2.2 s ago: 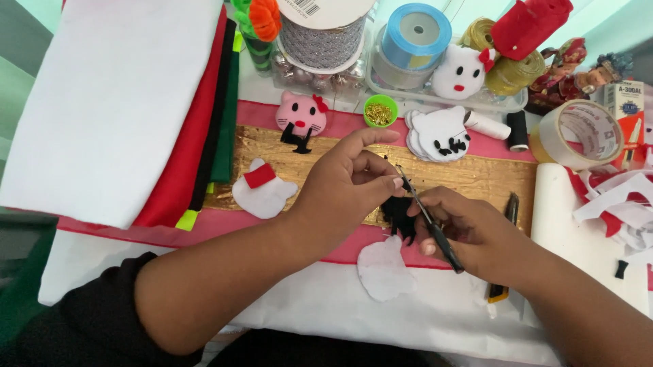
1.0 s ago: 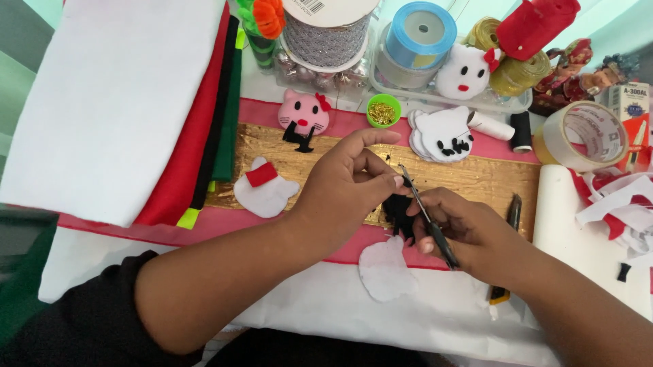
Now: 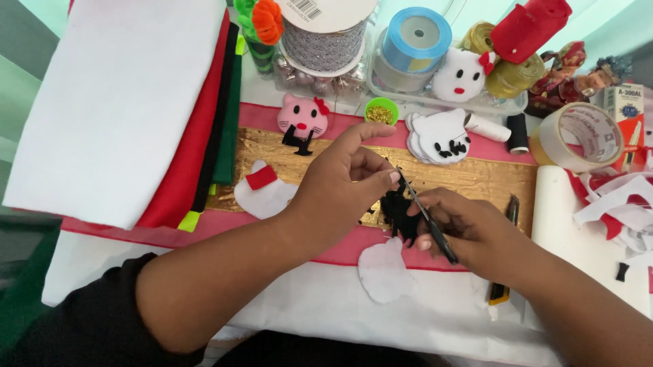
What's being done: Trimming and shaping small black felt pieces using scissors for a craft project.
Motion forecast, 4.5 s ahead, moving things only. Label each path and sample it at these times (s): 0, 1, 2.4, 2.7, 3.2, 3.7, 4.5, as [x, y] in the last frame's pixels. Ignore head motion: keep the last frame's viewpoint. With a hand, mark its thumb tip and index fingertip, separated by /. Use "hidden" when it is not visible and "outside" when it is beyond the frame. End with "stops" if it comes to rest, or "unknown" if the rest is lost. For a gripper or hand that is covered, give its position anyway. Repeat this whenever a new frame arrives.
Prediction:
tiny black felt piece: [401, 178] [405, 192] [400, 183] [398, 180] [400, 182] [403, 185] [407, 183]
left hand: [396, 175]/[397, 137] [397, 193]/[400, 139] [392, 182]/[397, 138] [392, 179]/[394, 136] [394, 179]/[394, 133] [393, 182]/[391, 151] [398, 185]/[394, 149]

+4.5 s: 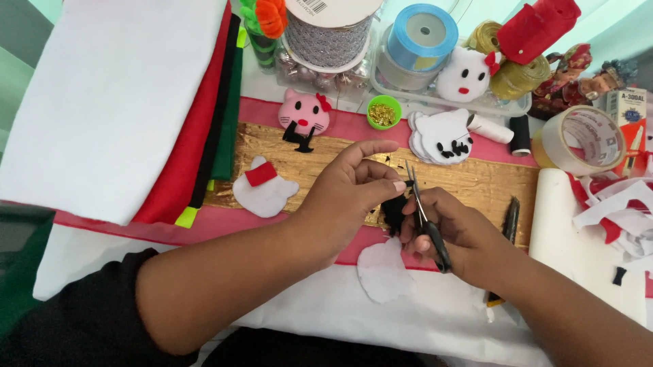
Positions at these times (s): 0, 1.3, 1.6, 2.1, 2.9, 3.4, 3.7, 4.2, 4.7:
black-handled scissors: [423, 217] [421, 218] [421, 219] [421, 220] [421, 218] [427, 220] [424, 218] [426, 215] [442, 219]
left hand: [401, 185]/[397, 149] [397, 181]/[395, 141] [395, 178]/[392, 135] [392, 175]/[384, 128] [396, 183]/[390, 134] [398, 184]/[393, 132] [395, 189]/[393, 134] [394, 187]/[393, 133] [394, 190]/[396, 121]
right hand: [416, 238]/[407, 216] [412, 241]/[407, 218] [413, 242]/[408, 218] [414, 244]/[409, 216] [415, 243]/[413, 215] [420, 246]/[414, 217] [417, 247]/[411, 218] [420, 241]/[414, 217] [436, 247]/[430, 209]

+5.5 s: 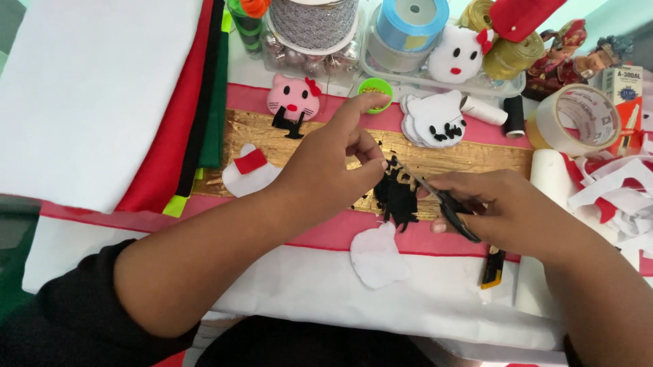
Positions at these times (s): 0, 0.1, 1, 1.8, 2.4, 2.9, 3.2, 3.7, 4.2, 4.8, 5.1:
black-handled scissors: [439, 198] [441, 190] [432, 195] [446, 197] [431, 210] [466, 186] [459, 189] [428, 213] stops
tiny black felt piece: [389, 162] [389, 161] [395, 151] [410, 217] [417, 211] [424, 205] [422, 209] [413, 174] [409, 174] stops
left hand: [377, 165]/[388, 104] [378, 154]/[389, 109] [392, 158]/[389, 162] [397, 220]/[397, 229] [400, 226]/[399, 231] [409, 204]/[418, 199] [411, 210]/[411, 212] [403, 174]/[399, 182] [397, 178]/[396, 186] stops
right hand: [437, 224]/[423, 189] [439, 221]/[426, 186] [426, 228]/[419, 192] [422, 217]/[426, 194] [419, 228]/[419, 207] [433, 212]/[451, 184] [427, 215]/[443, 187] [411, 247]/[415, 216] [410, 245]/[413, 216] stops

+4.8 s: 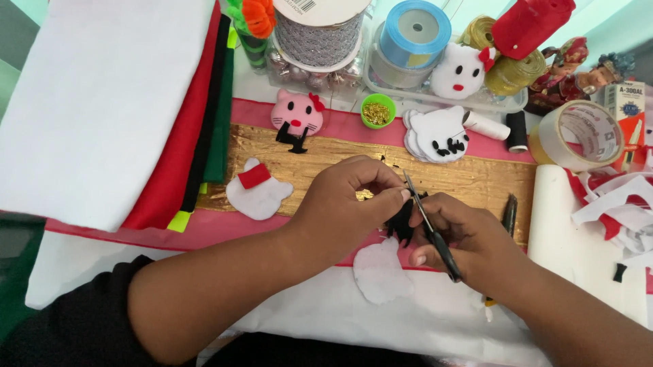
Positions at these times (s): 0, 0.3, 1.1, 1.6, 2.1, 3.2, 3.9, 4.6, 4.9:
black-handled scissors: [428, 226] [429, 225] [441, 220] [455, 218] [470, 207] [437, 229] [434, 227] [433, 225] [440, 222]
tiny black felt piece: [410, 191] [408, 191] [408, 192] [418, 232] [416, 205] [413, 189] stops
left hand: [397, 196]/[397, 202] [398, 195]/[395, 201] [393, 194]/[391, 200] [403, 229]/[406, 239] [405, 206]/[409, 213] [403, 189]/[404, 192] [403, 188]/[400, 193] [401, 186]/[402, 190] [400, 184]/[398, 187]
right hand: [411, 257]/[416, 228] [411, 256]/[416, 227] [418, 248]/[428, 221] [426, 238]/[436, 216] [432, 228]/[452, 207] [414, 258]/[424, 229] [410, 253]/[422, 231] [410, 250]/[423, 232] [414, 246]/[424, 221]

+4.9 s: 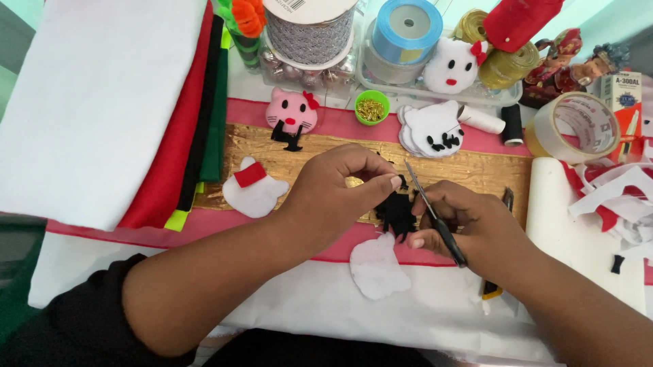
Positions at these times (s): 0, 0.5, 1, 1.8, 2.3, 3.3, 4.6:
tiny black felt piece: [402, 180] [392, 169] [389, 172] [388, 188] [389, 192] [398, 177] [399, 172]
left hand: [393, 179]/[391, 182] [382, 170]/[380, 181] [376, 174]/[379, 178] [375, 191]/[379, 199] [372, 193]/[379, 201] [392, 185]/[390, 184] [382, 173]/[388, 179]
right hand: [410, 241]/[420, 216] [416, 244]/[422, 216] [418, 242]/[417, 208] [426, 249]/[420, 221] [429, 249]/[416, 221] [428, 239]/[424, 208] [428, 236]/[426, 206]

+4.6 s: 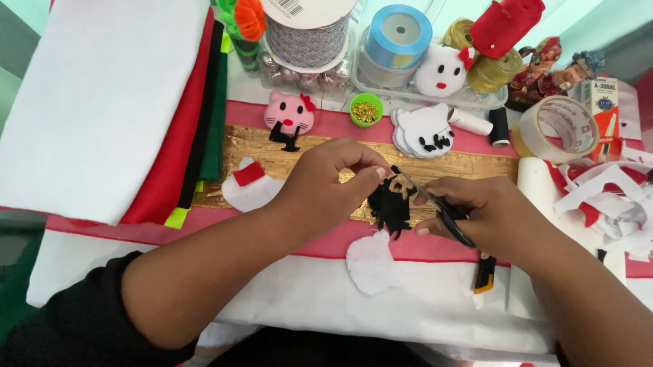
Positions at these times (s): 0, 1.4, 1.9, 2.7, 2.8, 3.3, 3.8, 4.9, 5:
black-handled scissors: [437, 204] [413, 219] [415, 219] [424, 227] [424, 227] [424, 225] [438, 198] [447, 205] [445, 205]
tiny black felt piece: [394, 169] [392, 181] [393, 183] [395, 190] [396, 190] [397, 190] [397, 189] [409, 216] [408, 217]
left hand: [378, 170]/[384, 176] [378, 189]/[380, 201] [381, 189]/[378, 200] [381, 197]/[384, 204] [381, 197]/[384, 205] [381, 198]/[383, 206] [384, 192]/[380, 204] [398, 215]/[403, 219] [395, 214]/[401, 220]
right hand: [422, 232]/[419, 204] [395, 244]/[399, 225] [396, 243]/[402, 224] [405, 257]/[408, 233] [405, 256]/[409, 234] [404, 256]/[413, 236] [410, 222]/[418, 202] [417, 223]/[427, 203] [416, 222]/[425, 203]

